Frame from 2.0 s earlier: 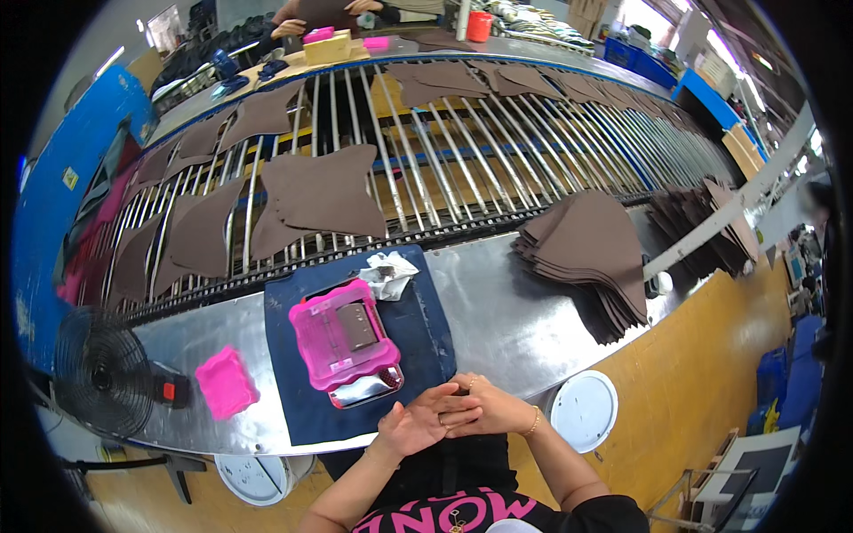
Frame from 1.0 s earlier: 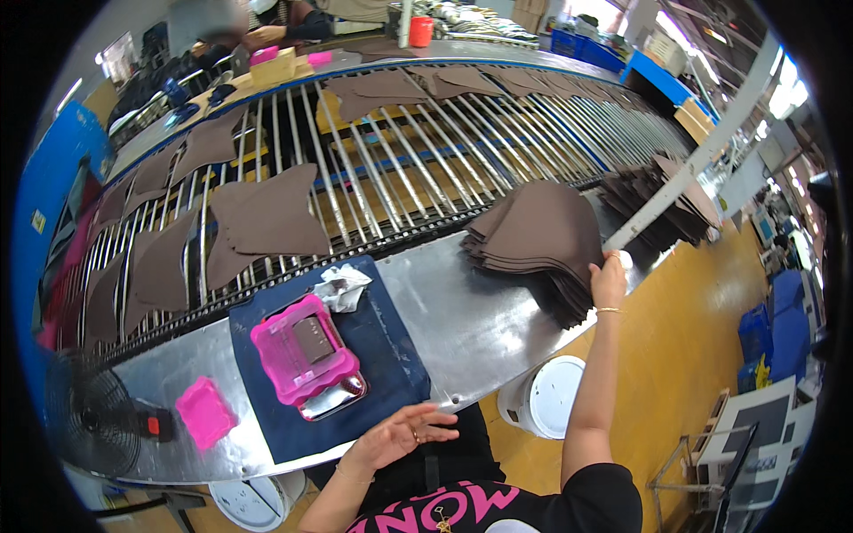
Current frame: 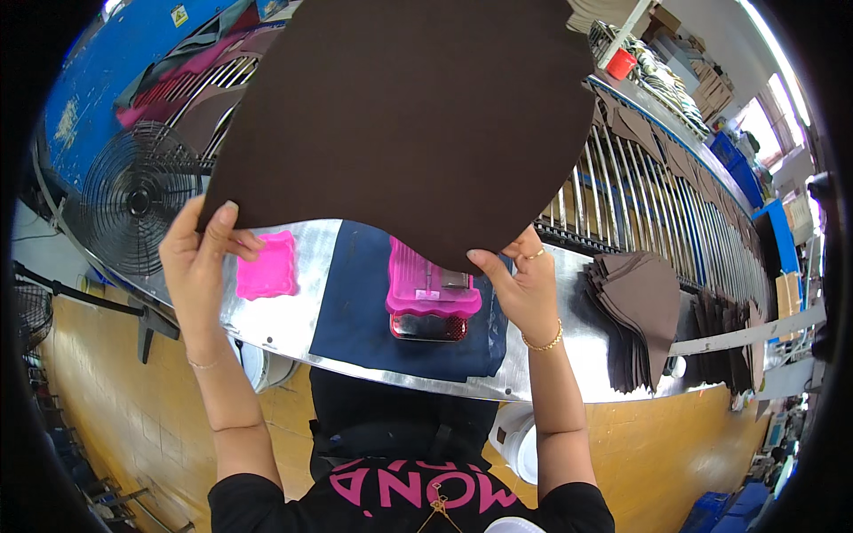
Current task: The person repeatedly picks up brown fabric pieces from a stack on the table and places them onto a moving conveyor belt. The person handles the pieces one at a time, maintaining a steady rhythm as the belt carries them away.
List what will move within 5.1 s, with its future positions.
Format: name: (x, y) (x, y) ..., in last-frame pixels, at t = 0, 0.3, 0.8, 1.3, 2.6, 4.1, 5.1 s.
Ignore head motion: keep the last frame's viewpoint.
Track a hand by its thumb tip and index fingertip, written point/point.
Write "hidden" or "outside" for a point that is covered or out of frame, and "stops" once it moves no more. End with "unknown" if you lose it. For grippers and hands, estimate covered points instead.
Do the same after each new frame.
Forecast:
brown fabric piece: (411, 120) (404, 119) (546, 230) (656, 267) (478, 117) stops
brown fabric piece: (646, 298) (646, 298) (646, 298) hidden (656, 295) (648, 295) (432, 128)
left hand: (229, 206)/(238, 197) (225, 203)/(229, 194) (376, 235)/(374, 228) (511, 246)/(509, 226) (331, 289)/(336, 273) (356, 297)/(357, 282) (252, 228)/(260, 211)
right hand: (471, 252)/(482, 232) (457, 251)/(462, 237) (543, 295)/(547, 290) (641, 338)/(644, 334) (670, 330)/(677, 333) (660, 361)/(659, 360) (502, 255)/(516, 222)

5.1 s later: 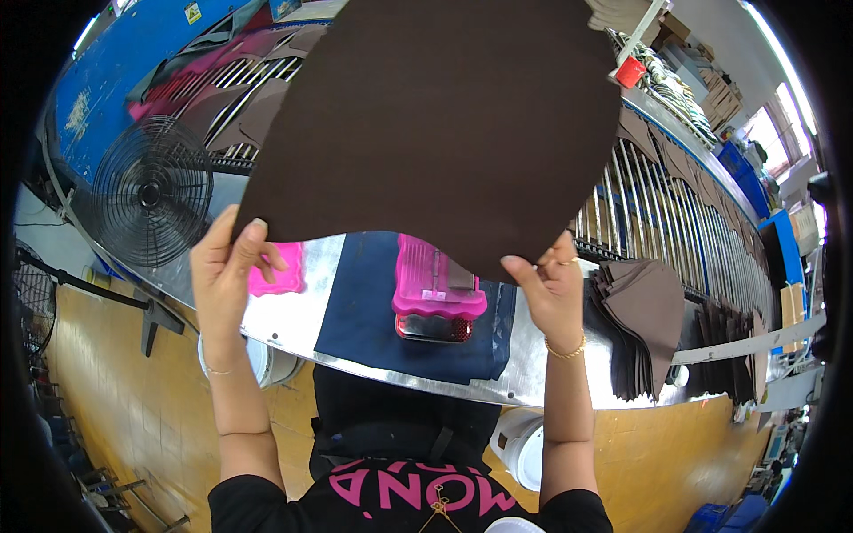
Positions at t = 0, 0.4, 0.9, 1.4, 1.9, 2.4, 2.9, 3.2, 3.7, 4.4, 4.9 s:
brown fabric piece: (440, 131) (413, 127) (564, 238) (653, 215) (538, 156) (520, 161) stops
brown fabric piece: (649, 304) (649, 304) (649, 304) (649, 304) (649, 304) (649, 304) (648, 302) (648, 302) (651, 304) (500, 133) (388, 133)
left hand: (261, 224)/(269, 208) (231, 227)/(232, 215) (398, 250)/(398, 243) (483, 244)/(481, 221) (299, 283)/(290, 257) (303, 277)/(296, 254) (351, 265)/(348, 244) (329, 274)/(327, 255) (333, 273)/(332, 258) (333, 261)/(334, 224) (238, 226)/(240, 225)
right hand: (507, 257)/(521, 225) (462, 256)/(470, 240) (554, 304)/(558, 306) (666, 302)/(662, 302) (578, 205)/(578, 199) (614, 219)/(616, 212) (659, 355)/(670, 364) (666, 351)/(677, 367) (666, 359)/(682, 362) (578, 266)/(590, 241) (461, 245)/(463, 232)

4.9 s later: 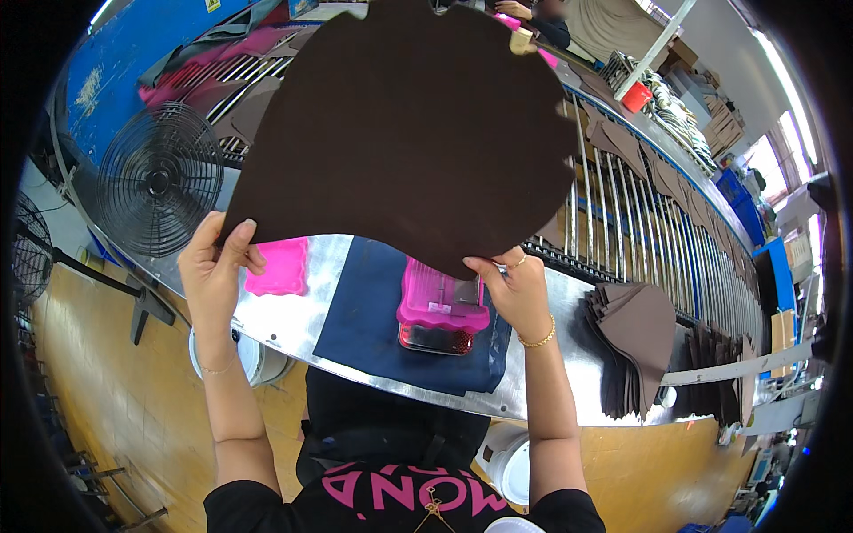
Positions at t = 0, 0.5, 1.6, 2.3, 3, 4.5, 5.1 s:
brown fabric piece: (411, 147) (523, 253) (618, 250) (556, 179) (489, 154) stops
brown fabric piece: (642, 329) (642, 329) (642, 329) (642, 329) (642, 329) (693, 280) (440, 135)
left hand: (250, 225)/(251, 224) (367, 252)/(368, 248) (639, 159)/(642, 160) (464, 151)/(467, 102) (400, 250)/(403, 215) (390, 224)/(377, 188) (263, 196)/(270, 189)
right hand: (468, 261)/(471, 248) (538, 312)/(541, 307) (635, 304)/(637, 288) (560, 238)/(556, 232) (520, 176)/(521, 187) (697, 358)/(696, 350) (486, 265)/(499, 235)

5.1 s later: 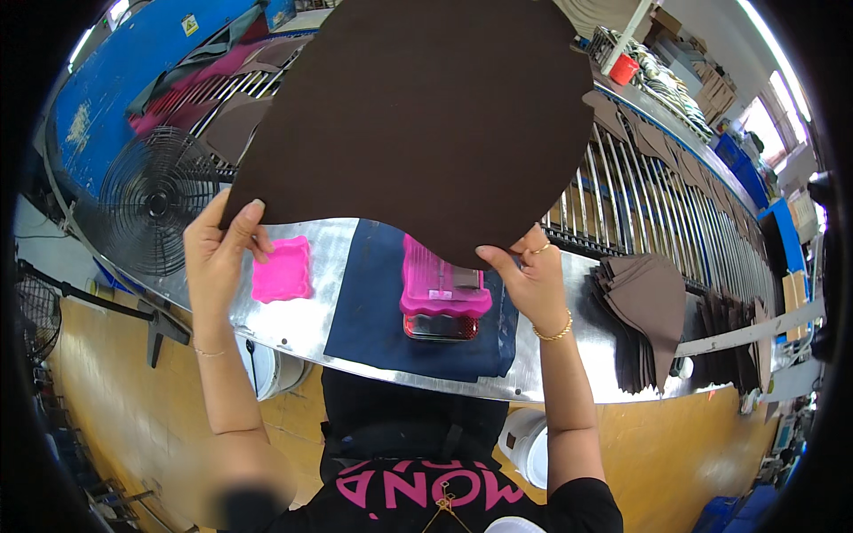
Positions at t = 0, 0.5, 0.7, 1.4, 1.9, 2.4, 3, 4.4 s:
brown fabric piece: (426, 127) (443, 186) (515, 234) (664, 270) (563, 118) (463, 144) (463, 148) (447, 142)
brown fabric piece: (650, 297) (650, 297) (650, 297) (652, 295) (653, 294) (649, 300) (649, 302) (611, 167)
left hand: (259, 203)/(266, 195) (294, 234)/(294, 238) (359, 245)/(360, 243) (622, 255)/(620, 205) (506, 105)/(498, 83) (423, 155)/(410, 133) (422, 146)/(405, 132) (455, 226)/(446, 166)
right hand: (483, 248)/(494, 217) (506, 264)/(507, 256) (536, 287)/(539, 282) (679, 341)/(675, 342) (679, 342)/(689, 338) (656, 353)/(670, 354) (657, 351)/(670, 357) (658, 281)/(649, 274)

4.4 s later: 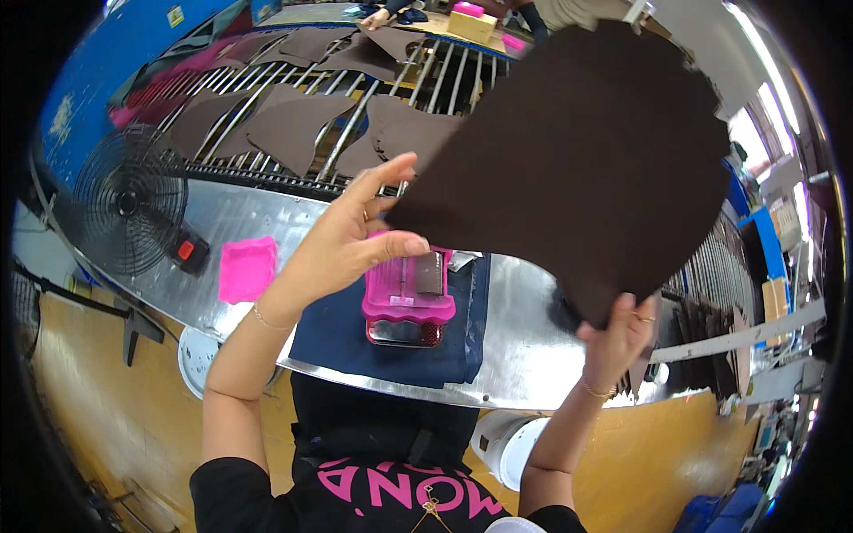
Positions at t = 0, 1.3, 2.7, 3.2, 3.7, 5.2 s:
brown fabric piece: (586, 173) (590, 278) (522, 176) stops
brown fabric piece: hidden (636, 344) (636, 344) (625, 311) (646, 304) (522, 261)
left hand: (416, 233)/(410, 169) (437, 275)/(431, 264) (279, 263)/(278, 237) (303, 262)/(305, 239) (302, 265)/(305, 237) (355, 250)/(358, 243)
right hand: (631, 292)/(623, 284) (577, 333)/(580, 340) (564, 244)/(566, 234) (632, 356)/(643, 366) (658, 351)/(666, 346) (524, 313)/(527, 311)

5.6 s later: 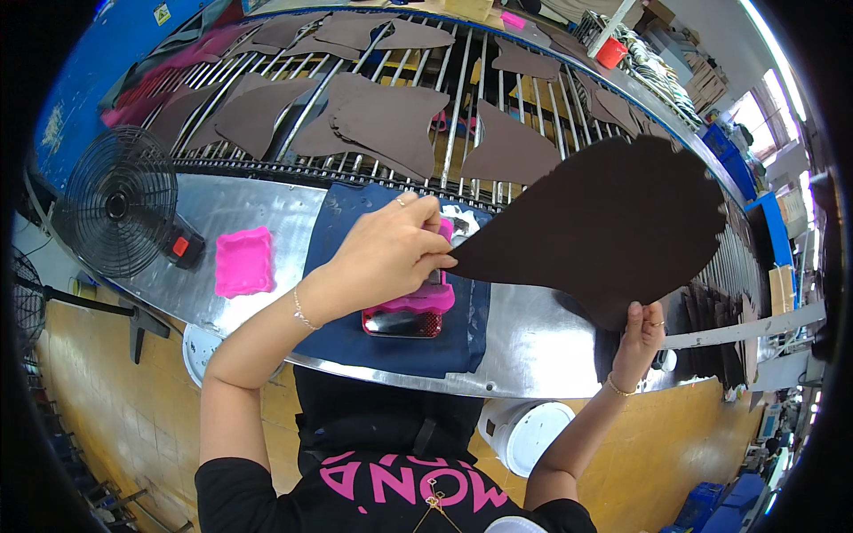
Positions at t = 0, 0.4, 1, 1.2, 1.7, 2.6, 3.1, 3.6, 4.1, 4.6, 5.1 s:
brown fabric piece: (613, 227) (614, 173) (529, 155) stops
brown fabric piece: (631, 302) (631, 302) (631, 302) (631, 302) (635, 285) (532, 143) (364, 105) (477, 222) (617, 238) (632, 248) (673, 159)
left hand: (445, 264)/(440, 254) (380, 247)/(384, 216) (284, 270)/(280, 249) (284, 268)/(279, 246) (324, 261)/(329, 245) (352, 233)/(348, 194) (196, 203)/(201, 194) (320, 237)/(321, 233) (451, 258)/(441, 249) (565, 159)/(566, 156) (460, 108)/(465, 56)
right hand: (635, 301)/(630, 311) (640, 245)/(639, 236) (571, 192)/(577, 187) (602, 196)/(608, 192) (644, 347)/(651, 355) (611, 276)/(609, 264) (422, 241)/(434, 223) (509, 279)/(514, 272) (617, 313)/(619, 318) (674, 303)/(679, 299) (634, 251)/(640, 250)

